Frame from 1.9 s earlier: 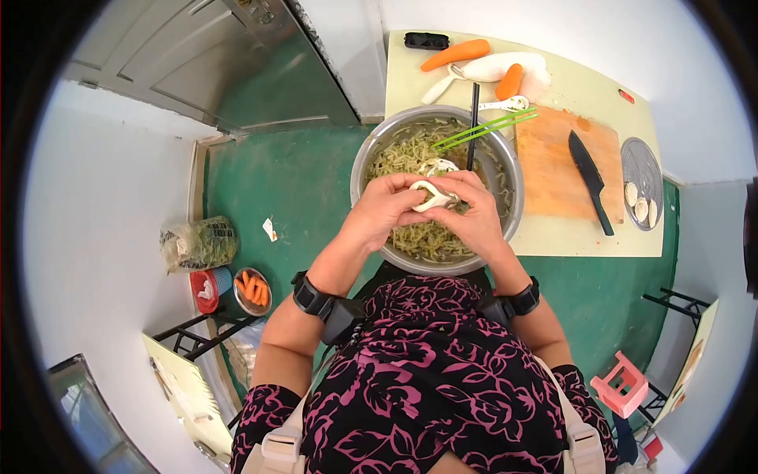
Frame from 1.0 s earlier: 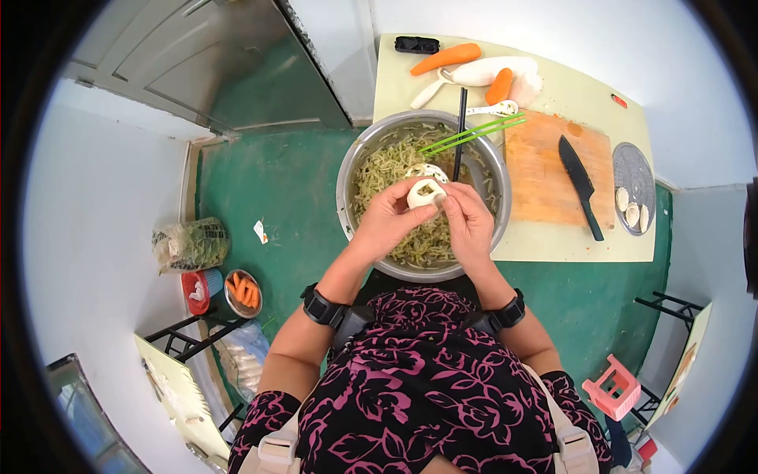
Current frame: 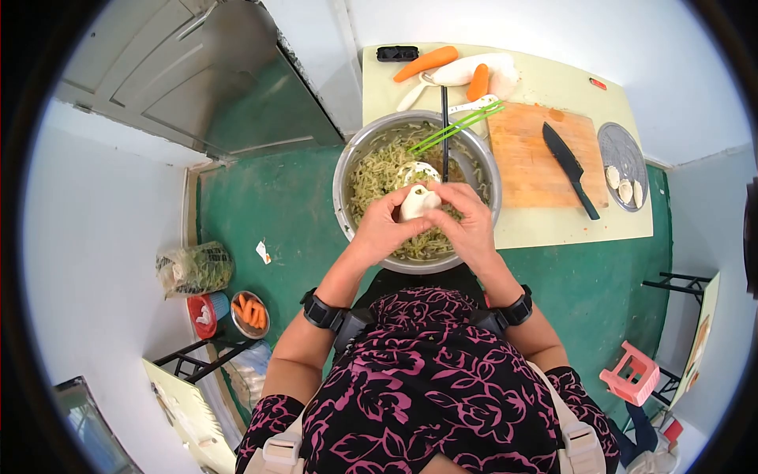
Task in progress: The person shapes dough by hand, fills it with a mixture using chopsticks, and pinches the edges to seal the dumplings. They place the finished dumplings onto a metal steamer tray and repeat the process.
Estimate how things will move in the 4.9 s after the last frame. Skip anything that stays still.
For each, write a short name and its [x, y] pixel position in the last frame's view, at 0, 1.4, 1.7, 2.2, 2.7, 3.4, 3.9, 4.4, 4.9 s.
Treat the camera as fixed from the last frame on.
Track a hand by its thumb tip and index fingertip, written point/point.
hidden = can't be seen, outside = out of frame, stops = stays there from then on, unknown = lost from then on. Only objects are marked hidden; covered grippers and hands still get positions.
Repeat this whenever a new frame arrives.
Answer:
white dough dumpling: [418, 203] [421, 210] [421, 218] [418, 219] [419, 221] [422, 208] [424, 200] [416, 190] [410, 183]
left hand: [430, 223]/[427, 186] [431, 230]/[432, 197] [434, 235]/[433, 204] [428, 222]/[429, 200] [423, 215]/[424, 199] [417, 199]/[424, 191] [416, 194]/[423, 186] [411, 189]/[412, 177] [407, 189]/[400, 175]
right hand: [430, 210]/[433, 195] [436, 202]/[435, 188] [428, 207]/[428, 190] [430, 201]/[438, 202] [430, 199]/[441, 212] [445, 189]/[444, 207] [446, 187]/[445, 205] [438, 193]/[436, 218] [439, 202]/[436, 219]

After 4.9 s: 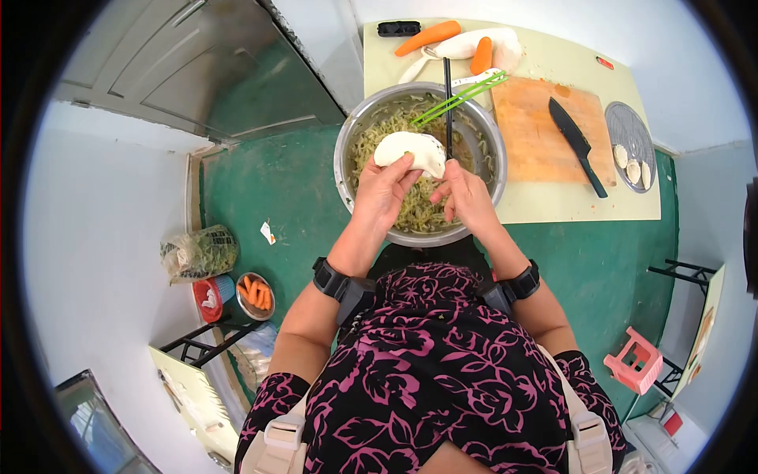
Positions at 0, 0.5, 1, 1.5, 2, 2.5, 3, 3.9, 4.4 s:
left hand: [408, 156]/[401, 142] [409, 158]/[407, 144] [412, 158]/[412, 144] [419, 156]/[422, 145] [422, 159]/[418, 141] [416, 156]/[414, 140] [422, 161]/[424, 144] [421, 157]/[404, 133] [415, 156]/[407, 138]
right hand: [442, 170]/[439, 188] [458, 170]/[448, 181] [461, 164]/[454, 180] [447, 169]/[448, 184] [443, 167]/[451, 178] [448, 163]/[450, 176] [450, 162]/[451, 175] [438, 170]/[452, 173] [446, 171]/[453, 170]

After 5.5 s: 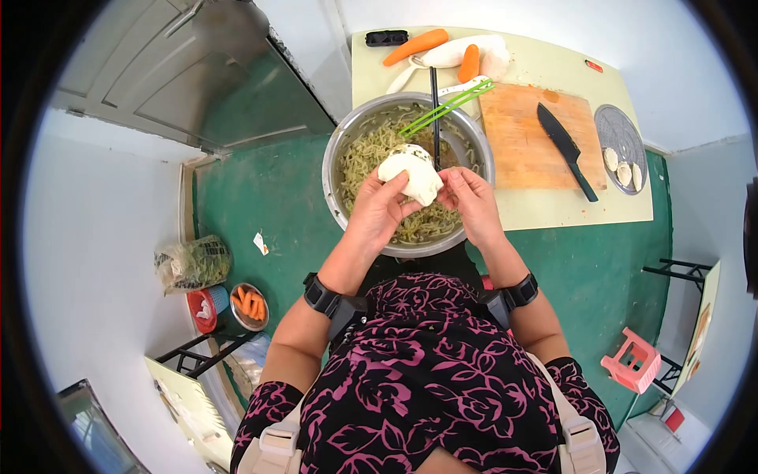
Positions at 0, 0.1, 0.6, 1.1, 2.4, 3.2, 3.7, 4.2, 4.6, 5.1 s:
white dough dumpling: [412, 177] [415, 179] [415, 185] [411, 182] [415, 183] [413, 184] [420, 190] [420, 191] [421, 196] [415, 193]
left hand: [405, 172]/[412, 158] [405, 172]/[413, 161] [406, 174]/[419, 171] [412, 176]/[408, 157] [411, 172]/[414, 161] [405, 172]/[408, 160] [416, 180]/[421, 165] [414, 180]/[421, 167] [420, 190]/[426, 172] [411, 175]/[420, 169]
right hand: [454, 172]/[438, 177] [453, 170]/[440, 176] [433, 188]/[435, 194] [428, 185]/[438, 196] [440, 183]/[445, 195] [444, 185]/[448, 200] [433, 182]/[444, 196] [443, 184]/[451, 198] [435, 187]/[443, 198] [446, 185]/[449, 200]

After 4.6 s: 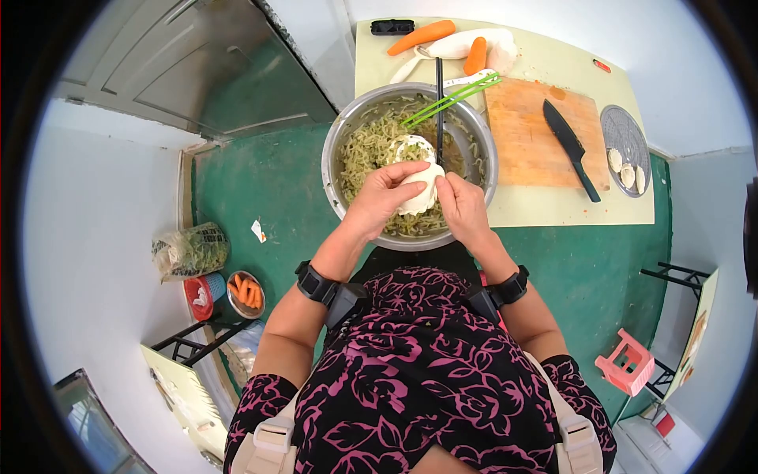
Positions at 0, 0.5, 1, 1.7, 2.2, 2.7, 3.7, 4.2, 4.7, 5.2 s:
white dough dumpling: [423, 190] [417, 186] [421, 191] [415, 197] [414, 193] [413, 208] [414, 197] [429, 183] [477, 142] [625, 143]
left hand: [422, 183]/[429, 165] [413, 168]/[422, 162] [421, 176]/[429, 167] [420, 182]/[429, 177] [413, 175]/[421, 172] [422, 187]/[429, 190] [407, 169]/[421, 177] [414, 175]/[422, 172] [420, 128]/[420, 131] [442, 129]/[445, 131]
right hand: [437, 180]/[445, 193] [448, 179]/[451, 195] [439, 178]/[447, 190] [434, 179]/[444, 191] [450, 178]/[452, 191] [437, 193]/[445, 200] [421, 192]/[422, 180] [428, 182]/[433, 170] [493, 132]/[480, 126] [628, 136]/[629, 137]

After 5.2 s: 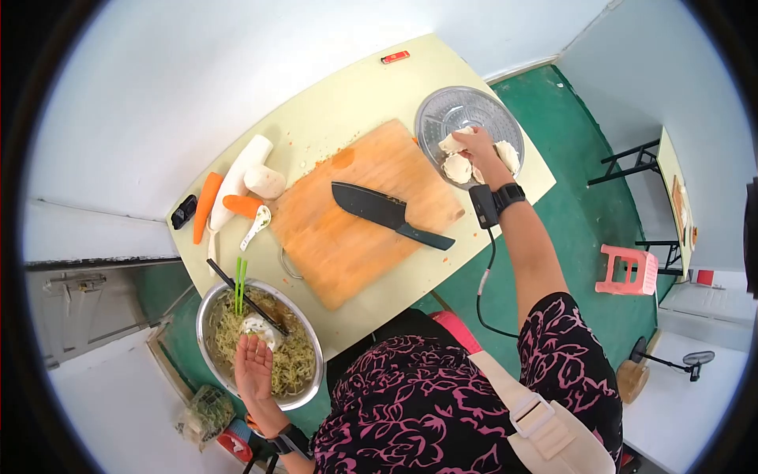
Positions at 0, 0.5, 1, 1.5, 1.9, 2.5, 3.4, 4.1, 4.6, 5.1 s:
white dough dumpling: [456, 141] [441, 145] [440, 143] [440, 143] [440, 143] [440, 143] [441, 146] [438, 140] [439, 141] hidden
left hand: [237, 348]/[244, 336] [241, 330]/[249, 319] [240, 330]/[249, 317] [247, 330]/[255, 318] [248, 331]/[255, 319] [245, 329]/[255, 320] [251, 334]/[259, 327] [250, 331]/[256, 326] [253, 339]/[259, 333] [250, 347]/[230, 342]
right hand: [453, 134]/[459, 128] [441, 137]/[457, 131] [431, 163]/[440, 138] [437, 157]/[439, 134] [433, 160]/[436, 136] [440, 143]/[444, 124] [440, 136]/[451, 137] [442, 140]/[445, 129] [447, 141]/[444, 130] [404, 117]/[408, 115]

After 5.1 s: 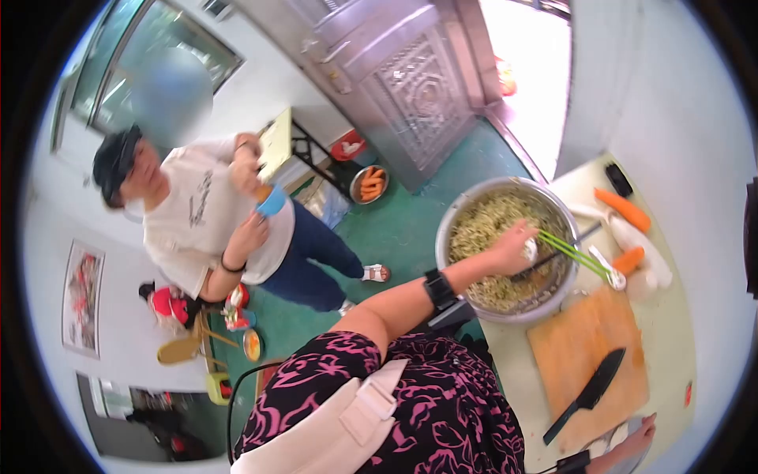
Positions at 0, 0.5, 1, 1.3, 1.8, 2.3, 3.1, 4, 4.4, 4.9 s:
left hand: [529, 259]/[535, 236] [470, 243]/[481, 226] [359, 225]/[368, 224] [321, 218]/[328, 218] [295, 244]/[301, 245] [289, 252]/[294, 255] [273, 258]/[279, 259] [277, 238]/[281, 242] [279, 230]/[284, 233] [286, 236]/[291, 239]
right hand: [653, 417]/[651, 417] [534, 292]/[546, 272] [415, 230]/[424, 216] [366, 214]/[373, 201] [332, 214]/[337, 204] [340, 208]/[342, 200] [313, 204]/[313, 198] [337, 198]/[339, 191] [341, 199]/[341, 191] [348, 202]/[348, 195]

